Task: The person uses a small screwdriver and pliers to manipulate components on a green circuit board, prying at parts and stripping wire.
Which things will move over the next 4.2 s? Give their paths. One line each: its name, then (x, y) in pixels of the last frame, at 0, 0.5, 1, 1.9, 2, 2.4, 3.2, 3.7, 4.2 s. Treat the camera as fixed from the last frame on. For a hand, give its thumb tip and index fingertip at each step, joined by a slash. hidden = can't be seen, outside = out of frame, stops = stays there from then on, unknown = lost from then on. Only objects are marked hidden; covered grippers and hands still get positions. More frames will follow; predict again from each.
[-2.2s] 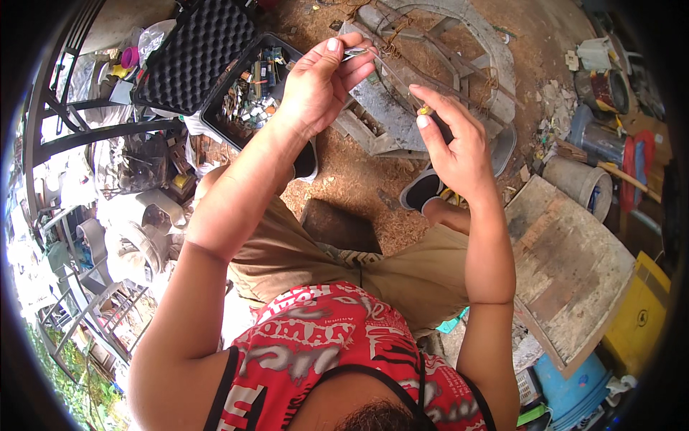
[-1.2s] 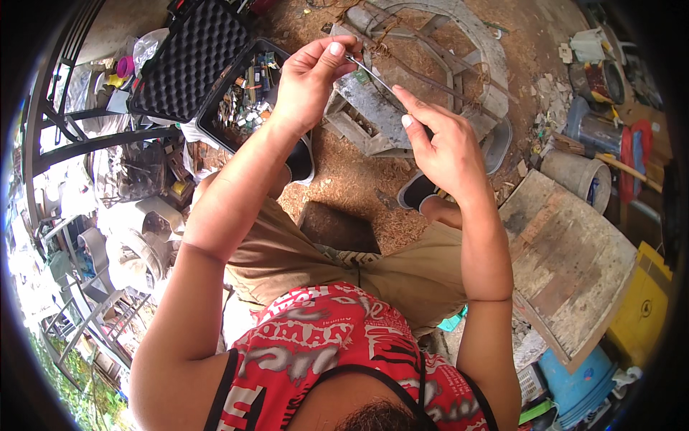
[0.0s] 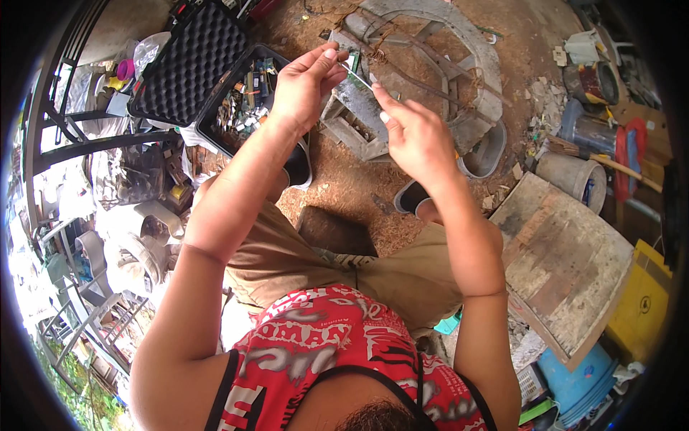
screwdriver with black and yellow handle: (381, 101) (387, 99) (385, 101) (400, 144) (395, 168) (392, 234) (396, 281) (400, 272) (401, 274)
small green circuit board with metal shield: (338, 59) (335, 55) (344, 64) (350, 92) (353, 120) (351, 175) (373, 206) (359, 194) (353, 196)
left hand: (330, 51)/(335, 46) (348, 63)/(343, 45) (354, 67)/(353, 59) (358, 105)/(360, 75) (358, 131)/(362, 100) (359, 189)/(362, 154) (357, 208)/(376, 188) (356, 199)/(369, 175) (360, 213)/(368, 181)
right hand: (390, 117)/(375, 87) (393, 118)/(380, 88) (399, 125)/(386, 95) (409, 171)/(401, 133) (402, 191)/(395, 156) (401, 248)/(391, 222) (407, 290)/(398, 262) (411, 278)/(404, 252) (414, 280)/(403, 257)

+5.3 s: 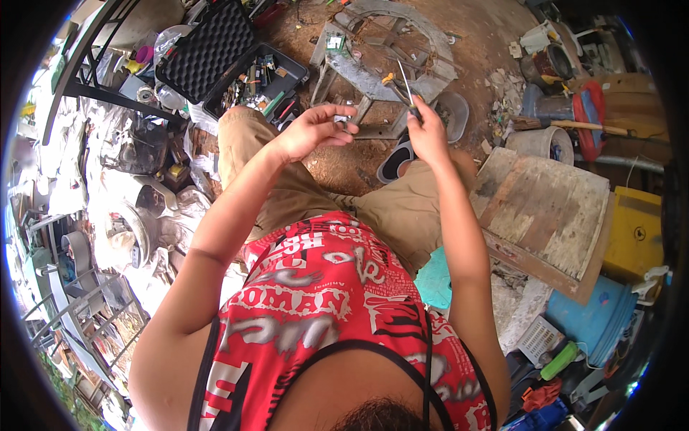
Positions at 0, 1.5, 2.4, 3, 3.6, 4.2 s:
screwdriver with black and yellow handle: (415, 109) (350, 53) stops
pliers with orange and black handles: (396, 88) (399, 90) (382, 124) (385, 133) (387, 153) (410, 127)
small green circuit board with metal shield: (341, 119) (326, 105) (340, 110) (348, 114) (348, 132) (330, 115)
left hand: (337, 124)/(352, 109) (324, 107)/(328, 102) (336, 114)/(343, 103) (350, 119)/(350, 103) (341, 136)/(349, 128) (325, 118)/(330, 110)
right hand: (405, 115)/(408, 100) (404, 107)/(411, 87) (402, 145)/(401, 126) (402, 150)/(401, 142) (412, 181)/(406, 182) (416, 158)/(411, 158)

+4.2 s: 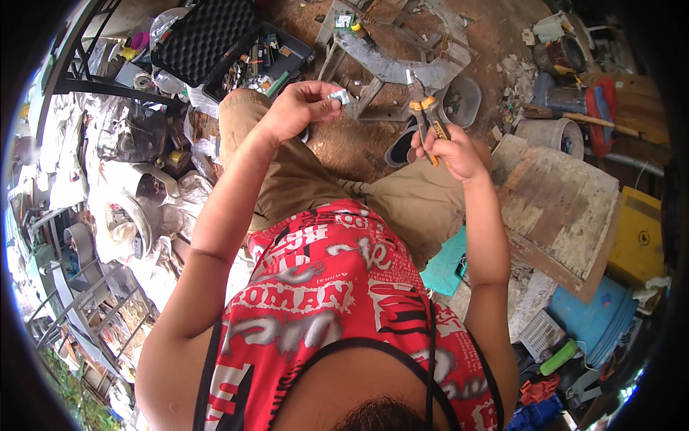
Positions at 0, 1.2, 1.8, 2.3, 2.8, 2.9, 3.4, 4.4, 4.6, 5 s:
screwdriver with black and yellow handle: (362, 33) (362, 33) (362, 33) (362, 33) (365, 24) outside (412, 34) (412, 26) (414, 30) (404, 29)
pliers with orange and black handles: (426, 114) (436, 84) (429, 49) (416, 24) (421, 32) stops
small green circuit board with metal shield: (340, 98) hidden hidden hidden (337, 35) (337, 35) (365, 61) (368, 55) (372, 58) (367, 60)
left hand: (335, 102)/(340, 93) (468, 57)/(461, 49) (314, 26)/(308, 19) (337, 32)/(335, 24) (339, 33)/(334, 30) (338, 35)/(333, 32) (366, 62)/(366, 57) (375, 61)/(364, 59) (374, 63)/(363, 62) (368, 63)/(365, 57)
right hand: (432, 147)/(427, 147) (391, 97)/(394, 93) (420, 82)/(426, 76) (407, 68)/(418, 50) (363, 36)/(373, 32) (371, 11)/(382, 13) (401, 46)/(409, 39) (401, 32)/(413, 31) (402, 38)/(413, 37) (389, 39)/(405, 35)

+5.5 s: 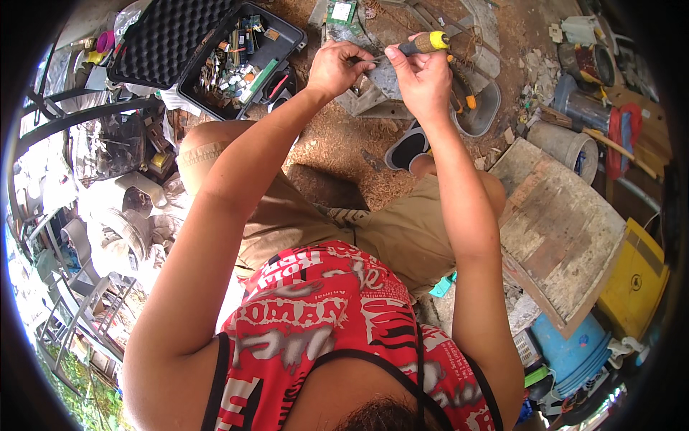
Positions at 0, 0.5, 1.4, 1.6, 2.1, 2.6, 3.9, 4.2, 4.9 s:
screwdriver with black and yellow handle: (410, 47) (399, 47) (389, 39) (396, 40) stops
pliers with orange and black handles: (460, 84) (460, 84) (460, 84) (460, 84) (460, 84) (460, 84) (460, 84) (460, 84) (552, 76)
right hand: (389, 51)/(411, 40) (379, 51)/(403, 42) (369, 45)/(397, 35) (367, 49)/(403, 17) (388, 49)/(403, 17) (389, 47)/(406, 19) (388, 49)/outside (455, 73)/(501, 47) (504, 96)/(517, 50)

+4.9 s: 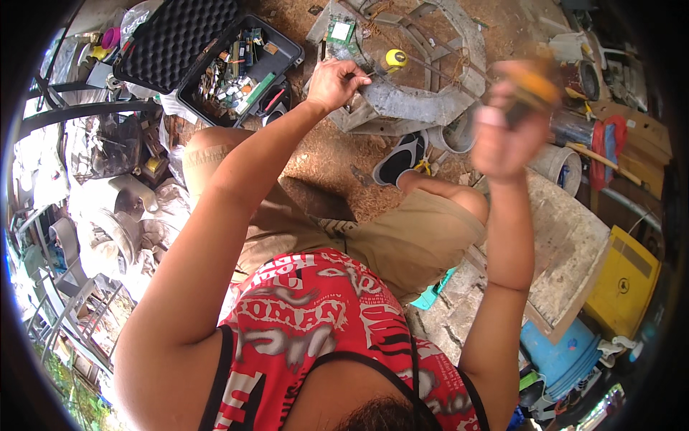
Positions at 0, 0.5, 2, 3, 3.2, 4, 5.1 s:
screwdriver with black and yellow handle: (389, 62) (391, 66) (392, 76) (404, 93) (402, 93) (415, 89) (393, 71)
pliers with orange and black handles: (525, 92) (439, 74) (423, 101) stops
small green circuit board with metal shield: hidden hidden hidden (345, 24) (344, 22) (344, 18) (343, 10)
left hand: (369, 83)/(358, 79) (369, 83)/(358, 79) (367, 73)/(356, 68) (339, 22)/(340, 12) (340, 24)/(338, 18) (327, 13)/(338, 5) (319, 2)/outside
right hand: (483, 111)/(496, 70) (442, 105)/(457, 49) (418, 103)/(436, 67) (406, 97)/(387, 73) (400, 96)/(387, 70) (421, 95)/(408, 67) (399, 95)/(388, 57)

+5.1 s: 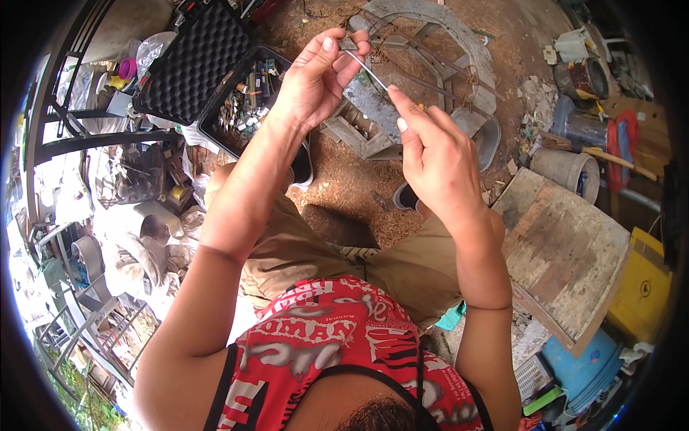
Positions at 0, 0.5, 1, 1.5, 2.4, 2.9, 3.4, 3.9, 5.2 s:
screwdriver with black and yellow handle: (401, 105) (398, 103) (395, 121) (404, 115) (411, 111) (418, 112) (414, 113) (413, 109) (458, 114)
small green circuit board with metal shield: (348, 44) (348, 44) (354, 51) (357, 50) (362, 55) (363, 52) (357, 49) (365, 54) (358, 52)
left hand: (324, 39)/(342, 30) (330, 39)/(350, 30) (342, 44)/(360, 40) (338, 44)/(361, 37) (357, 64)/(366, 36) (362, 63)/(367, 35) (359, 61)/(361, 28) (367, 67)/(371, 34) (355, 59)/(374, 40)
right hand: (408, 128)/(394, 91) (403, 122)/(389, 85) (392, 125)/(383, 98) (400, 120)/(394, 89) (412, 125)/(405, 93) (422, 120)/(412, 89) (423, 137)/(418, 103) (418, 129)/(407, 95) (457, 113)/(446, 79)

